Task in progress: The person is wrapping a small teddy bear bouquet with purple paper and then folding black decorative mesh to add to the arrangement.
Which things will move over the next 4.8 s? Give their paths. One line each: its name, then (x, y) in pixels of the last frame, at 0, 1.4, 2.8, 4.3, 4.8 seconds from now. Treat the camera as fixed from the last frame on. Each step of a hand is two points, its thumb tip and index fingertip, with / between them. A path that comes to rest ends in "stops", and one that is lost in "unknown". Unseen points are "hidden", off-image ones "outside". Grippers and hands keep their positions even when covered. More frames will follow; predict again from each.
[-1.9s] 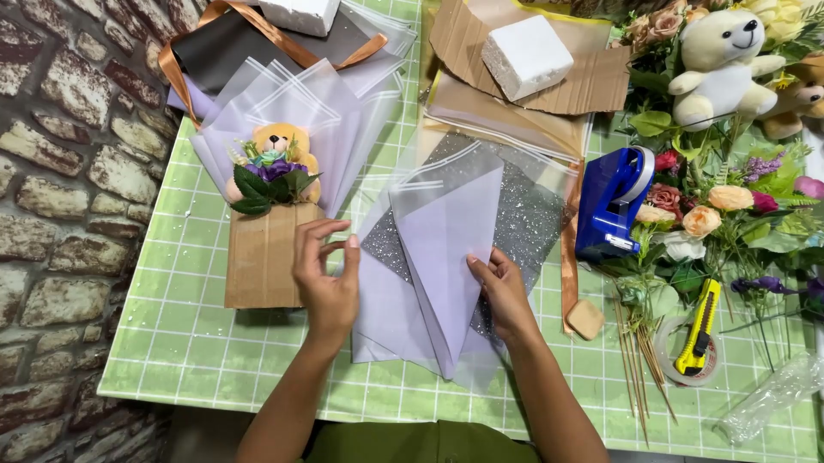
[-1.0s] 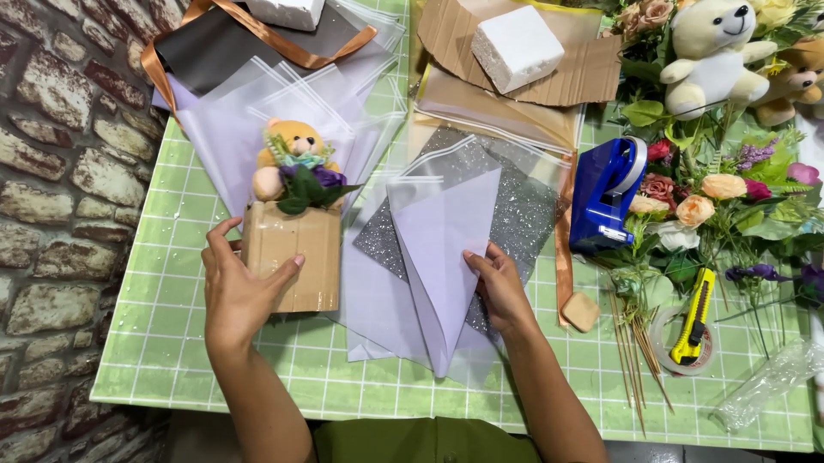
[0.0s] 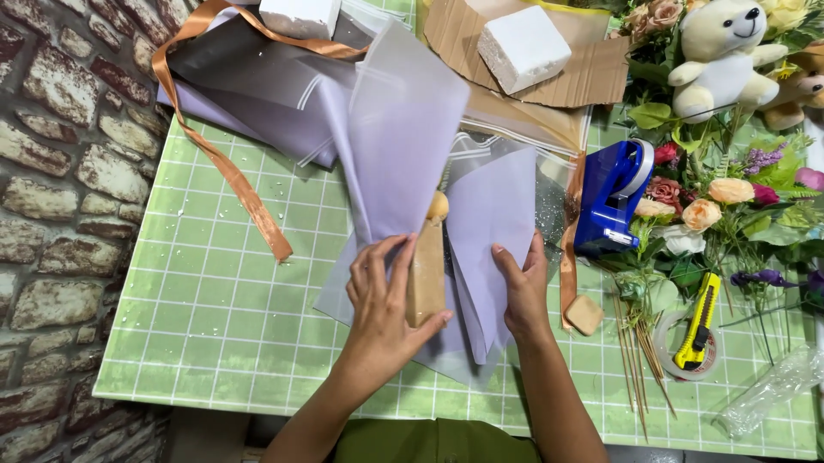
teddy bear bouquet with cardboard base and purple wrap: (399, 193) (404, 220) (413, 218) (425, 220) (427, 218)
folded purple wrapping sheet: (492, 238) (479, 200) (472, 201) (494, 213) (521, 197)
left hand: (452, 314)/(414, 236) (439, 292)/(431, 245) (431, 269)/(432, 227) (422, 251)/(381, 195) (428, 255)/(425, 217)
right hand: (495, 246)/(511, 224) (439, 278)/(451, 236) (457, 261)/(492, 214) (459, 262)/(510, 214) (483, 254)/(523, 214)

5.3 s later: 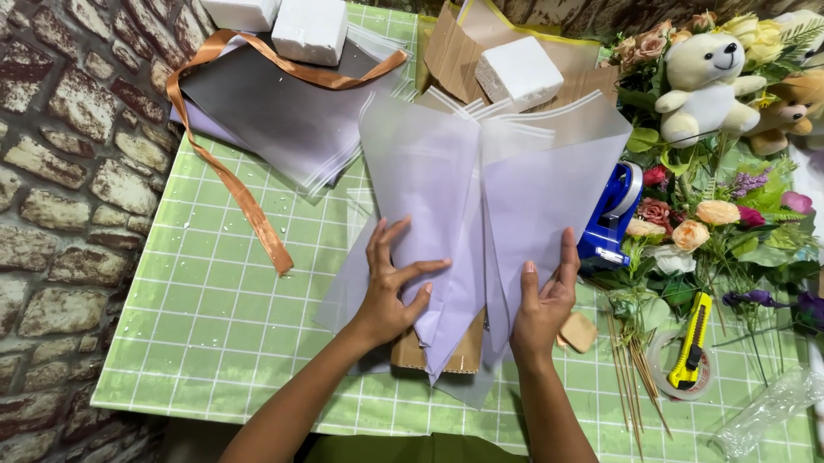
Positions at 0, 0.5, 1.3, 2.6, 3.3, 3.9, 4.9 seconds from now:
teddy bear bouquet with cardboard base and purple wrap: (431, 234) (421, 233) (418, 230) (420, 229) (436, 301) (441, 319) (437, 323)
folded purple wrapping sheet: (541, 212) (486, 214) (479, 214) (483, 223) (464, 210) (451, 221) (462, 234)
left hand: (431, 288)/(447, 265) (434, 304)/(446, 257) (434, 304)/(457, 272) (423, 271)/(408, 276) (426, 277)/(413, 287) (437, 290)/(432, 292) (425, 275)/(422, 285)
right hand: (528, 263)/(572, 231) (466, 273)/(510, 230) (481, 273)/(508, 235) (467, 279)/(470, 275) (459, 288)/(458, 277) (462, 282)/(488, 253) (445, 296)/(450, 300)

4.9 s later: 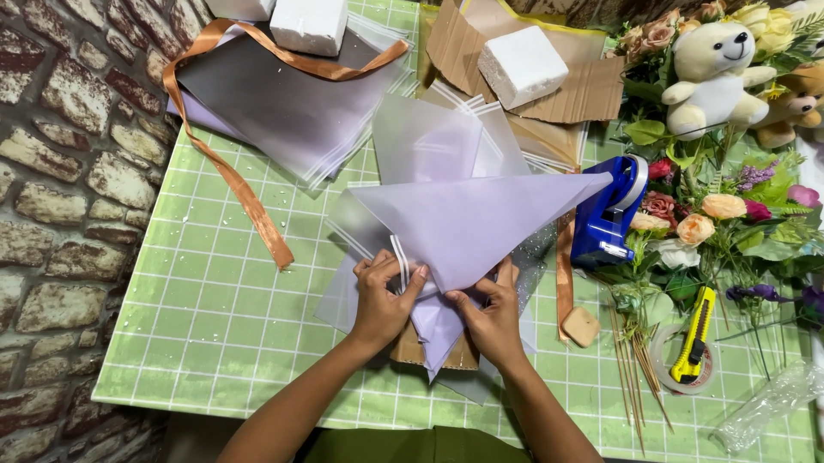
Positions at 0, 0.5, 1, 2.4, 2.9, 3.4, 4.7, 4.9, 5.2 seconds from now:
left hand: (426, 271)/(423, 281) (430, 282)/(427, 286) (429, 281)/(422, 284) (437, 286)/(432, 285) (439, 286)/(436, 279) (440, 291)/(390, 243) (439, 285)/(426, 249) stops
right hand: (446, 291)/(451, 296) (458, 296)/(459, 297) (452, 297)/(459, 305) (473, 292)/(478, 281) (464, 289)/(472, 273) (461, 289)/(465, 288) (456, 292)/(456, 266) stops

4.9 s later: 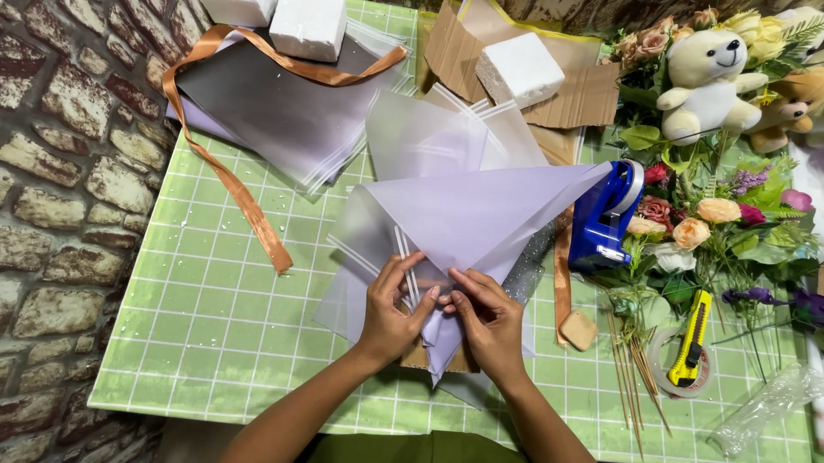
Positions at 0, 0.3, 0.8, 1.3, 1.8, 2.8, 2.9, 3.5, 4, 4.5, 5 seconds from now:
folded purple wrapping sheet: (463, 226) (463, 224) (463, 224) (462, 227) (462, 211) (460, 212) (460, 212) (459, 224) (465, 231) (461, 232) (469, 244)
left hand: (437, 290)/(426, 254) (442, 293)/(424, 255) (442, 292)/(426, 256) (441, 294)/(427, 259) (431, 284)/(411, 242) (426, 289)/(406, 241) (427, 290)/(405, 240) (425, 281)/(386, 234) (420, 281)/(395, 237) (421, 274)/(425, 258) (372, 261)/(375, 237)
right hand: (453, 294)/(452, 270) (449, 296)/(449, 271) (447, 296)/(449, 271) (447, 296)/(448, 270) (458, 296)/(456, 286) (449, 294)/(438, 287) (451, 293)/(442, 286) (439, 298)/(437, 279) (453, 293)/(453, 288) (466, 280)/(466, 274) (520, 257)/(513, 258)

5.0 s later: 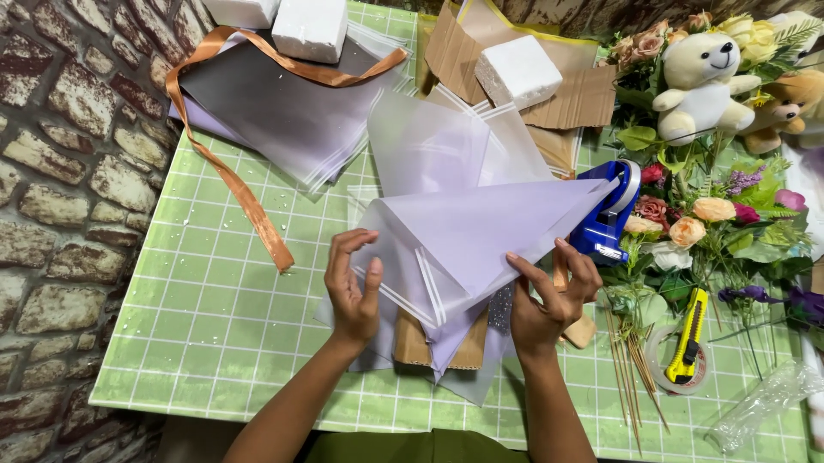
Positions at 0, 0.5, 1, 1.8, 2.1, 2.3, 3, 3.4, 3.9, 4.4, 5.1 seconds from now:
teddy bear bouquet with cardboard base and purple wrap: (442, 337) (442, 337) (442, 337) (428, 229) (426, 228) (429, 228) (431, 227) (425, 222) (430, 222) (430, 221) (425, 216)
folded purple wrapping sheet: (470, 242) (469, 251) (693, 249) (513, 212) (509, 214) (495, 236) (491, 229) (487, 220) (490, 220) (501, 217) (497, 227)
left hand: (374, 258)/(377, 234) (350, 260)/(342, 213) (370, 262)/(405, 239) (439, 292)/(442, 264) (442, 300)/(447, 283) (436, 291)/(434, 292) (432, 277)/(400, 251) (422, 275)/(386, 213) (440, 303)/(452, 268) (432, 301)/(446, 252) (444, 335)/(447, 257)
right hand: (520, 255)/(513, 255) (541, 252)/(541, 247) (667, 266)/(655, 265) (512, 253)/(529, 233) (509, 261)/(538, 227) (501, 261)/(494, 257) (474, 277)/(505, 235) (469, 273)/(510, 230) (482, 264)/(517, 234) (458, 278)/(462, 239) (448, 206)/(460, 165)

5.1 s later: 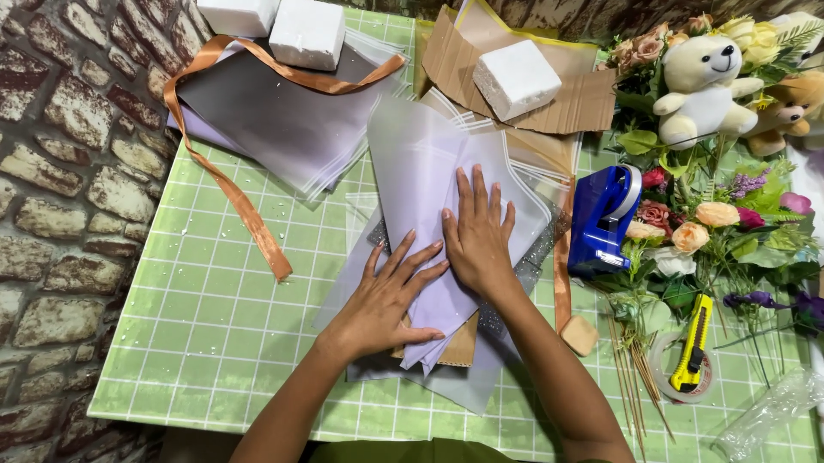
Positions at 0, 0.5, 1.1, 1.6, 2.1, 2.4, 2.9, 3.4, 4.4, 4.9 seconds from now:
folded purple wrapping sheet: (496, 234) (491, 232) (498, 217) (489, 222) (489, 222) (495, 223) (496, 225) (498, 241) (492, 236) (491, 231)
left hand: (443, 344)/(446, 265) (443, 353)/(449, 269) (452, 304)/(458, 251) (443, 304)/(453, 252) (443, 306)/(451, 256) (445, 305)/(449, 256) (444, 304)/(449, 254) (441, 305)/(444, 274) (435, 298)/(439, 268) (429, 285)/(440, 257)
right hand: (446, 213)/(458, 172) (453, 215)/(477, 179) (464, 269)/(492, 230) (465, 279)/(494, 242) (461, 285)/(500, 245) (461, 290)/(509, 253) (461, 294)/(503, 262) (475, 310)/(502, 282) (468, 297)/(494, 271) (456, 297)/(506, 251)

